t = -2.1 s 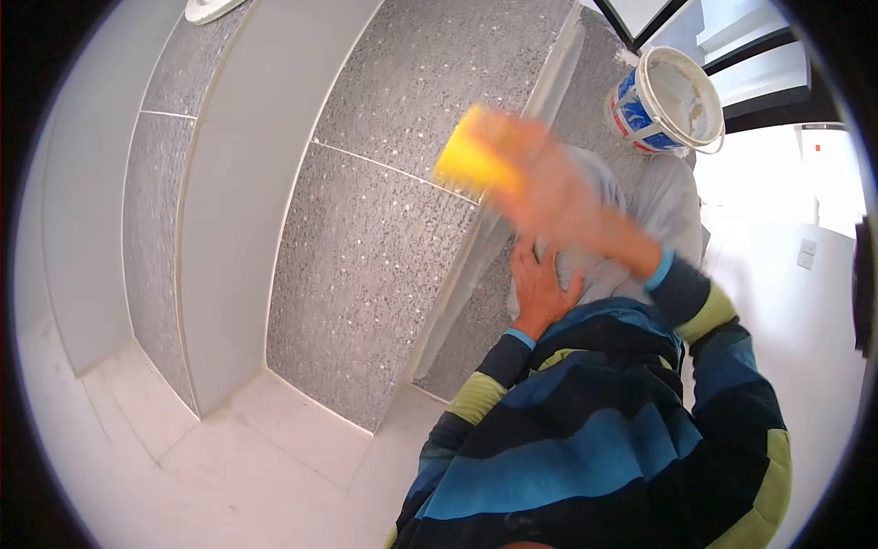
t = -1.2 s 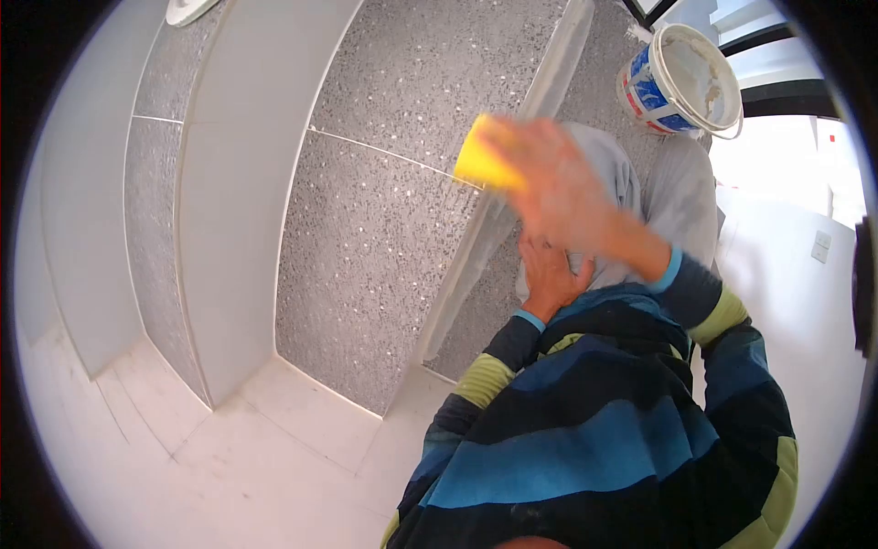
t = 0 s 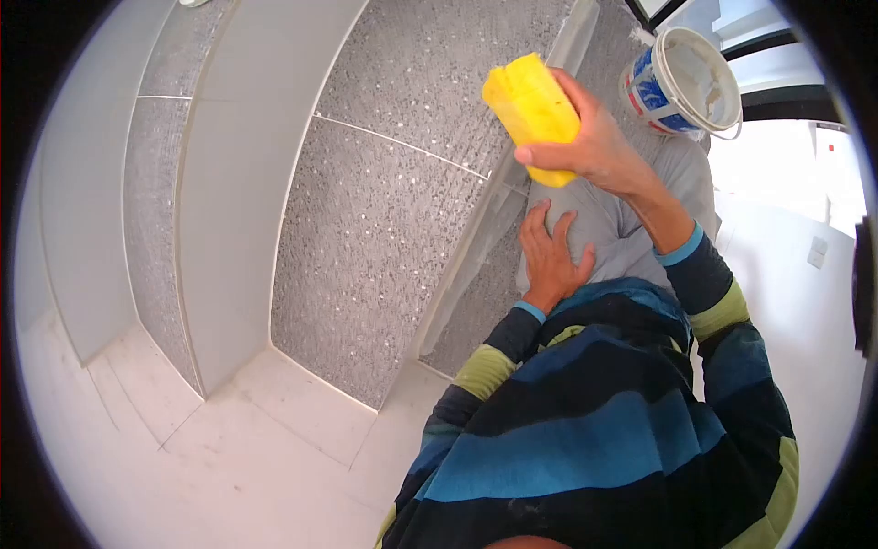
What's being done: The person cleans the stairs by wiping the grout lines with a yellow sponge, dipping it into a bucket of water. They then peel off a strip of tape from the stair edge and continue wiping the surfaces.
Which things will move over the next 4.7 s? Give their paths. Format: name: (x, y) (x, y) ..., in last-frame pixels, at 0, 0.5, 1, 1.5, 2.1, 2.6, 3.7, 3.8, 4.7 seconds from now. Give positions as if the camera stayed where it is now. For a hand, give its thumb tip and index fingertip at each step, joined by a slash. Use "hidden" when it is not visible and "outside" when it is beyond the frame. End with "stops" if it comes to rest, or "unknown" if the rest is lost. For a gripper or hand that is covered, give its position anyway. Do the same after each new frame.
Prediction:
yellow sponge: (534, 117) (457, 210) (454, 172) (428, 147) (461, 199) outside outside (529, 51) (519, 40)
right hand: (525, 140)/(515, 85) (478, 229)/(468, 202) (469, 176)/(445, 131) (466, 159)/(411, 154) (497, 210)/(446, 207) outside outside (542, 67)/(539, 46) (545, 57)/outside

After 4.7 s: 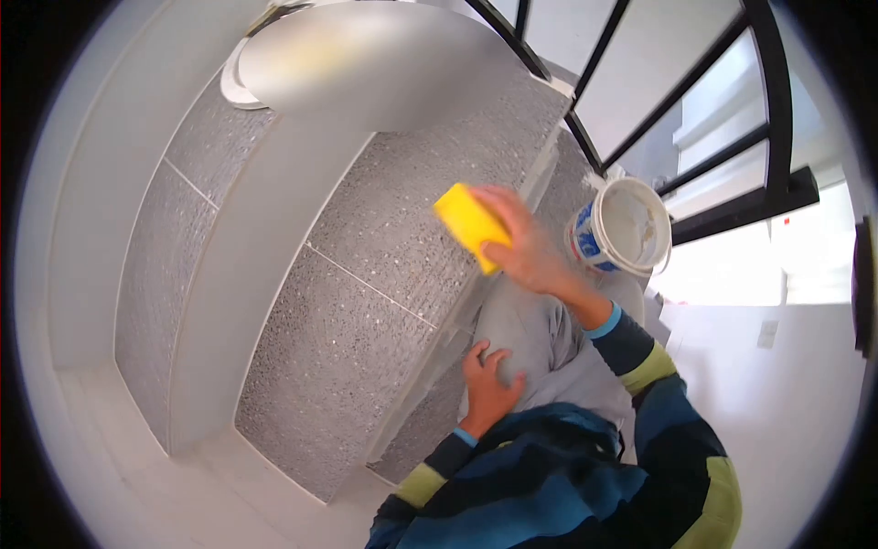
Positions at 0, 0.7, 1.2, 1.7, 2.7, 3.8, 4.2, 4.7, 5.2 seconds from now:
yellow sponge: (472, 225) (496, 86) (522, 80) (524, 77) (518, 73) (510, 73) (487, 19) (489, 83) (505, 104)
left hand: (517, 370)/(506, 350) (502, 68)/(487, 55) (517, 57)/(511, 51) (519, 61)/(514, 54) (516, 71)/(520, 65) (516, 76)/(512, 63) (497, 13)/outside (485, 57)/(481, 55) (451, 163)/(427, 131)
right hand: (490, 239)/(478, 186) (532, 126)/(532, 108) (522, 117)/(516, 101) (519, 120)/(514, 106) (519, 119)/(516, 104) (521, 121)/(520, 106) (521, 120)/(520, 107) (539, 76)/(518, 61) (511, 114)/(519, 83)

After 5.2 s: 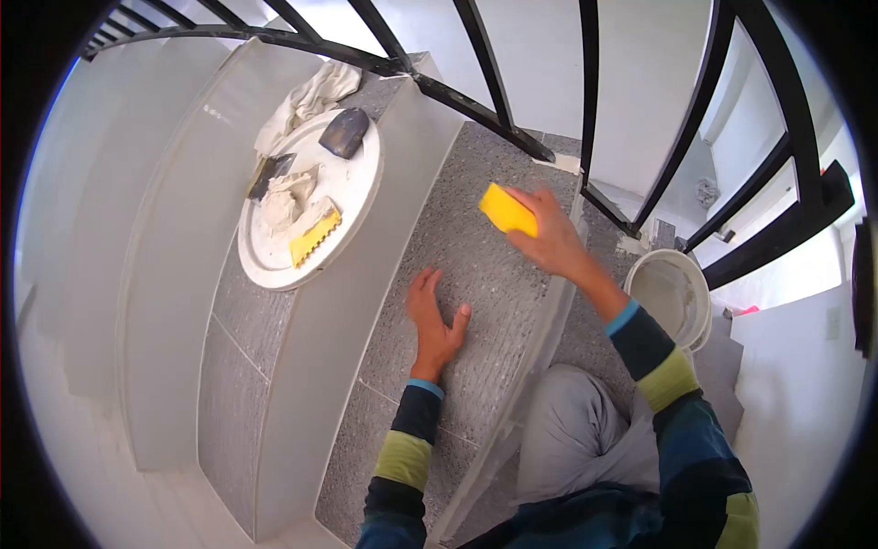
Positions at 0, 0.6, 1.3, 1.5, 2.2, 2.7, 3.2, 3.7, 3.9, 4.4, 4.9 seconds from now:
yellow sponge: (509, 211) (658, 307) stops
white bucket with blue label: (668, 299) (662, 298) (660, 300) (660, 299) (651, 295) (673, 312) (685, 302) (736, 334) (731, 345) (706, 335) (692, 340)
right hand: (511, 234)/(513, 191) (685, 305)/(718, 292) (678, 300)/(706, 304) (678, 301)/(705, 306) (686, 333)/(701, 326) (703, 329)/(723, 316) (693, 286)/(689, 267) (748, 326)/(749, 324) (743, 327)/(745, 327) (715, 324)/(719, 321) (703, 318)/(707, 310)

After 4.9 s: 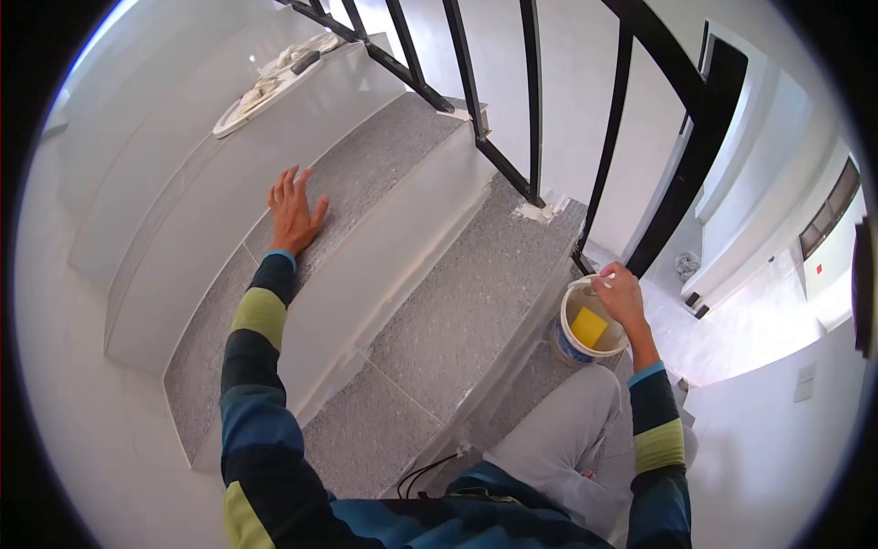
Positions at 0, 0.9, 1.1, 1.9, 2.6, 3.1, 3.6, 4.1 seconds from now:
left hand: (324, 195)/(307, 166) (435, 500)/(426, 495) (432, 511)/(417, 513) (433, 529)/(416, 526) (535, 422)/(529, 392) (552, 390)/(541, 357) (579, 352)/(564, 327) (590, 325)/(564, 327)
right hand: (596, 278)/(605, 275) (577, 318)/(585, 312) (577, 318)/(582, 314) (574, 323)/(581, 310) (578, 323)/(588, 326) (578, 336)/(585, 330) (586, 322)/(584, 309) (583, 307)/(592, 302)

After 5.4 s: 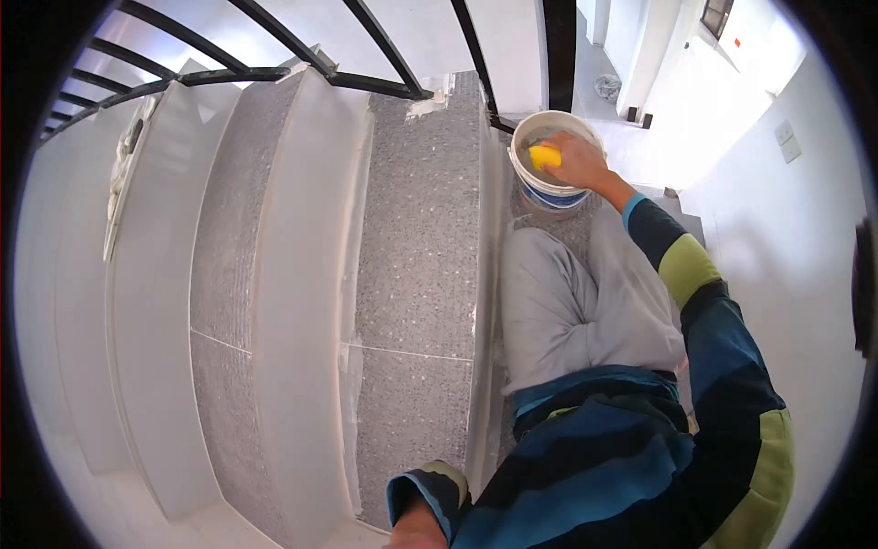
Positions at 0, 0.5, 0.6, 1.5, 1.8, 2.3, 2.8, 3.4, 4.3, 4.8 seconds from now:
yellow sponge: hidden (537, 166) (537, 174) (545, 155) (549, 154) (548, 151) (544, 154) (391, 180) (408, 122) (301, 60)

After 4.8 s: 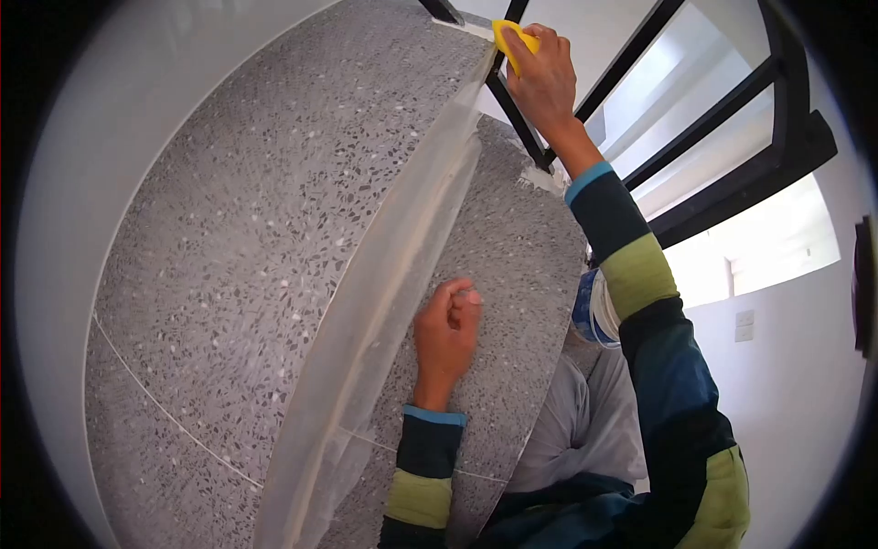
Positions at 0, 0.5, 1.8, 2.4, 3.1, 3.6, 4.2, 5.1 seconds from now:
yellow sponge: (513, 43) (506, 45) (507, 65) (500, 71) (510, 62) (497, 77) (512, 192) (483, 116)
right hand: (513, 59)/(505, 29) (507, 59)/(497, 29) (506, 76)/(498, 45) (497, 86)/(491, 48) (501, 81)/(506, 46) (493, 92)/(495, 59) (509, 211)/(516, 177) (475, 122)/(488, 110)

